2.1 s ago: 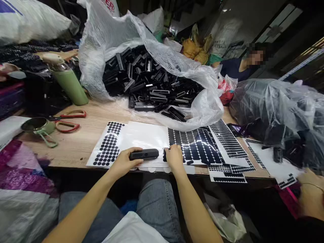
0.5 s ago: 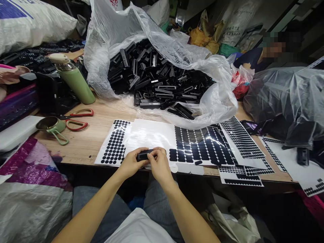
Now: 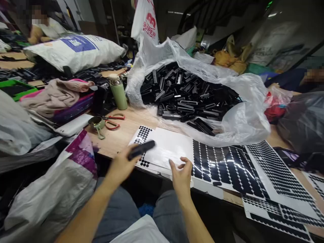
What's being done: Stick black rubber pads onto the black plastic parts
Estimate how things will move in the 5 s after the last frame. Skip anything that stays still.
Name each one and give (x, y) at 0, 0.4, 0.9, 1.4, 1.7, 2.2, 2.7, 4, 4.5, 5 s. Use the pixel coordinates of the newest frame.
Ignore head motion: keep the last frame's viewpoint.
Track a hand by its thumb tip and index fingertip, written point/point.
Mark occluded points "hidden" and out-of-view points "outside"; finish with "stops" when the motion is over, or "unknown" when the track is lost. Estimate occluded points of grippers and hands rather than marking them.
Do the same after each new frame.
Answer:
black plastic part: hidden hidden (165, 107) (150, 120) (148, 135) (155, 156) (163, 161) (164, 161) (165, 166) (165, 167)
black plastic part: hidden hidden (160, 107) (146, 115) (143, 130) (160, 145) (166, 150) (170, 152) (169, 157) (170, 158)
round black rubber pad: hidden hidden hidden hidden (147, 163) (163, 151) (168, 159) (165, 160) (167, 166) (167, 168)
oblong black rubber pad: hidden hidden hidden hidden hidden hidden hidden (184, 160) (177, 165) (177, 167)
right hand: (171, 160)/(179, 158) (175, 159)/(178, 158) (189, 164)/(190, 167) (148, 162)/(147, 163) (150, 165)/(147, 166) (167, 150)/(166, 154) (171, 158)/(170, 161) (189, 160)/(188, 163) (183, 163)/(183, 168) (183, 165)/(183, 170)

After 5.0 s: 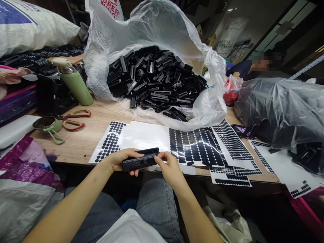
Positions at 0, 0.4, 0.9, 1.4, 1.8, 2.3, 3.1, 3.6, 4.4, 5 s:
black plastic part: (140, 162) (127, 138) (120, 137) stops
black plastic part: (144, 152) (126, 129) (116, 125) (116, 134) (123, 141) (133, 149) (147, 152) (146, 153) (147, 156) (146, 157)
round black rubber pad: hidden hidden (119, 161) (119, 160) (127, 154) (138, 146) (148, 152) (147, 153) hidden hidden
oblong black rubber pad: hidden hidden hidden hidden hidden hidden (167, 153) (164, 151) (158, 156) (156, 157)
left hand: (143, 155)/(147, 159) (131, 136)/(132, 128) (117, 128)/(117, 127) (118, 140)/(114, 130) (122, 148)/(122, 137) (135, 154)/(137, 144) (145, 157)/(146, 148) (145, 159)/(146, 150) (146, 162)/(148, 153) (146, 164)/(148, 155)
right hand: (157, 156)/(157, 160) (141, 152)/(143, 151) (122, 162)/(120, 162) (120, 161)/(120, 159) (129, 153)/(128, 155) (142, 145)/(141, 148) (168, 154)/(169, 153) (166, 150)/(172, 149) (162, 154)/(169, 153) (162, 153)/(169, 154)

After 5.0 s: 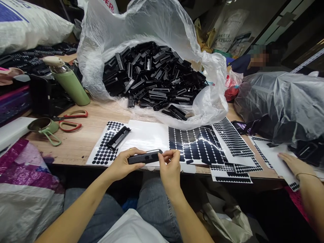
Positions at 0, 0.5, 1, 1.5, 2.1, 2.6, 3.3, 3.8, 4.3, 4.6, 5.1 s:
black plastic part: (118, 138) (105, 133) hidden hidden hidden hidden hidden hidden hidden hidden hidden
black plastic part: (145, 157) (99, 131) hidden hidden hidden hidden hidden hidden hidden hidden hidden
black plastic part: hidden hidden hidden (150, 101) (124, 131) (122, 151) (141, 152) (143, 152) (141, 152) (141, 152) (142, 157)
black plastic part: hidden hidden hidden (157, 95) (134, 119) stops
round black rubber pad: hidden hidden hidden hidden (120, 160) (127, 148) (143, 152) (144, 152) (142, 152) (142, 152) hidden
oblong black rubber pad: hidden hidden hidden (165, 155) (165, 155) (165, 155) (165, 155) (165, 155) (165, 156) (165, 156) (148, 156)
left hand: (145, 164)/(147, 155) (98, 141)/(98, 143) (90, 125)/(84, 120) (149, 104)/(152, 100) (124, 134)/(124, 132) (123, 145)/(126, 149) (139, 148)/(140, 151) (139, 148)/(141, 151) (137, 147)/(139, 151) (136, 148)/(139, 151) (140, 151)/(142, 154)
right hand: (161, 153)/(168, 154) (158, 154)/(166, 152) (156, 152)/(161, 150) (170, 152)/(170, 153) (124, 160)/(121, 161) (132, 146)/(130, 150) (164, 152)/(166, 151) (169, 153)/(170, 154) (166, 157)/(168, 156) (166, 158)/(168, 156) (148, 155)/(148, 159)

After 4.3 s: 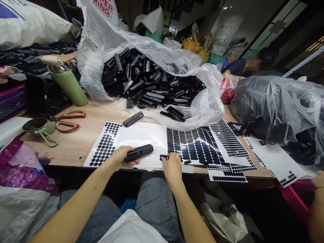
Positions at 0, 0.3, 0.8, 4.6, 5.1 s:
black plastic part: (133, 119) (133, 119) (133, 119) (117, 144) (82, 138)
oblong black rubber pad: (164, 156) (163, 157) (147, 156) hidden hidden
left hand: (135, 148)/(137, 151) (135, 149)/(137, 152) (138, 151)/(141, 154) (104, 157)/(108, 140) (69, 146)/(67, 133)
right hand: (165, 158)/(166, 156) (165, 158)/(167, 156) (147, 155)/(147, 159) (113, 147)/(120, 153) unknown

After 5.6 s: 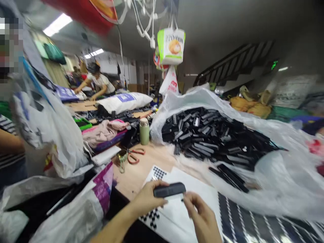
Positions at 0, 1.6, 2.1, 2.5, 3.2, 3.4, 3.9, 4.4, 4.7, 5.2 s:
black plastic part: (170, 190) hidden hidden hidden (209, 225) (210, 227) (208, 229) (208, 229) (208, 229) (204, 226)
oblong black rubber pad: hidden hidden hidden outside outside outside (215, 231) (213, 230) (214, 232) hidden

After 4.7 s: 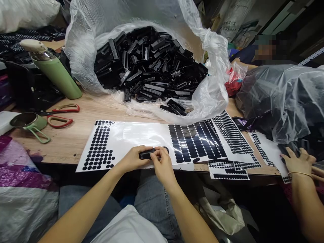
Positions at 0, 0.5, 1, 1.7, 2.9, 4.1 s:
black plastic part: (127, 95) (127, 95) (127, 95) (120, 93) (131, 152) (145, 151)
left hand: (153, 159)/(156, 150) (150, 161)/(153, 150) outside (122, 100)/(118, 95) (134, 157)/(133, 145) (145, 156)/(143, 145)
right hand: (154, 154)/(152, 157) (151, 154)/(158, 152) (150, 157)/(155, 152) (138, 153)/(137, 153) (141, 147)/(140, 149) (174, 128)/(173, 129)

